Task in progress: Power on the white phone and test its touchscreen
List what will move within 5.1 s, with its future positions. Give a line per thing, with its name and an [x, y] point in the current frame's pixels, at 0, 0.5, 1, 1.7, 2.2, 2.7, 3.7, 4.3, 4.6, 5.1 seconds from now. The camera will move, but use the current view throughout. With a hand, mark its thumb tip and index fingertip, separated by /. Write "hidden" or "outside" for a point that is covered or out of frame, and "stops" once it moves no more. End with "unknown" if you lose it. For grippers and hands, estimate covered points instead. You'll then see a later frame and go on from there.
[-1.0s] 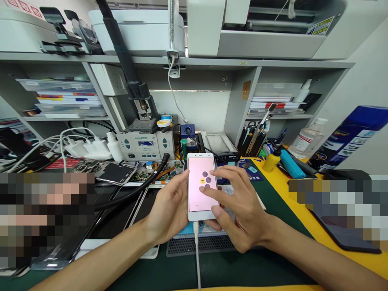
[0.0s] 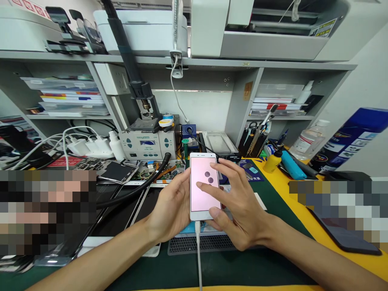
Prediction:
right hand: [216, 211]/[203, 186] [221, 202]/[211, 179] [212, 208]/[201, 184] [214, 204]/[204, 178] [216, 203]/[211, 175] [215, 202]/[208, 175] [223, 198]/[212, 181] [229, 197]/[217, 183] [228, 199]/[214, 188] [229, 201]/[215, 189]

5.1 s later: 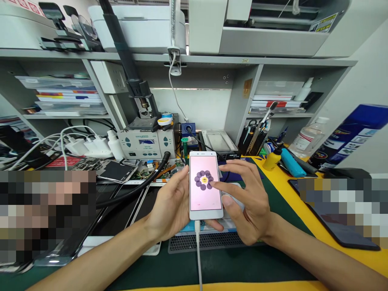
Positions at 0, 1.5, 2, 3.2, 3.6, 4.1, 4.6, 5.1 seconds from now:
left hand: [189, 166]/[211, 163] [192, 168]/[215, 164] [194, 168]/[219, 164] stops
right hand: [229, 199]/[214, 187] [239, 201]/[224, 186] [228, 211]/[213, 194] [228, 207]/[213, 186] [223, 207]/[209, 185] [228, 205]/[215, 183] [228, 203]/[215, 183] [222, 204]/[207, 181]

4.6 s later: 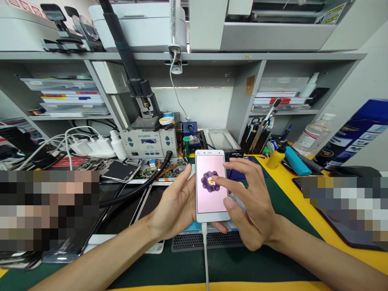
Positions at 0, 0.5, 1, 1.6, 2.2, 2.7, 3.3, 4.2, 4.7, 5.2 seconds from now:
right hand: [232, 202]/[217, 182] [225, 203]/[210, 180] [230, 200]/[218, 176] [229, 200]/[216, 176] [229, 197]/[215, 178] [235, 194]/[223, 174] [232, 196]/[217, 179] [235, 195]/[219, 182] [241, 194]/[225, 182] [236, 196]/[220, 186]

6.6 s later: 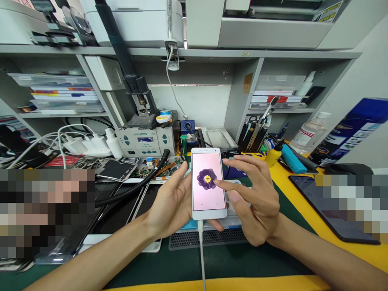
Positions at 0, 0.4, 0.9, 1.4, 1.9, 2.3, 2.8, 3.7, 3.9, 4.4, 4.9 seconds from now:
right hand: [238, 195]/[219, 187] [231, 202]/[214, 191] [238, 197]/[218, 190] [231, 203]/[212, 193] [242, 203]/[224, 197] [239, 210]/[220, 204] [238, 204]/[220, 196] [236, 205]/[219, 194] [235, 204]/[218, 193] [235, 205]/[218, 194] [235, 201]/[218, 193]

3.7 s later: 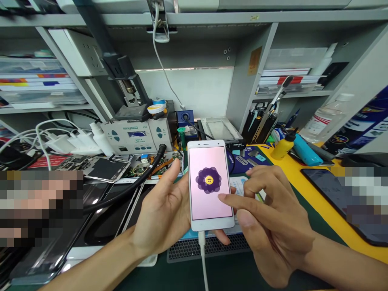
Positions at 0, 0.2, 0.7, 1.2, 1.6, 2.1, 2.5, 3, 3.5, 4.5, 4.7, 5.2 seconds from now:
right hand: [248, 214]/[225, 200] [247, 212]/[225, 199] [247, 214]/[225, 200] [247, 209]/[225, 199] [249, 208]/[224, 198] [246, 215]/[223, 202] [244, 214]/[221, 202] [241, 216]/[219, 200] [237, 219]/[215, 197] [242, 219]/[218, 203] [242, 220]/[221, 204] [229, 214]/[210, 186]

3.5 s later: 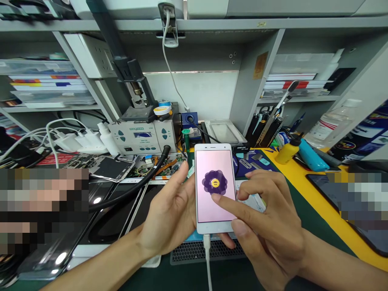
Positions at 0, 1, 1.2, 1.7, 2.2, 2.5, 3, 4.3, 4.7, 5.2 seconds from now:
right hand: [243, 223]/[221, 200] [248, 223]/[225, 206] [249, 224]/[227, 207] [235, 218]/[216, 189] [243, 218]/[225, 186] [240, 216]/[224, 185] [237, 217]/[219, 184] [238, 212]/[221, 182] [243, 211]/[228, 179] [241, 211]/[224, 184]

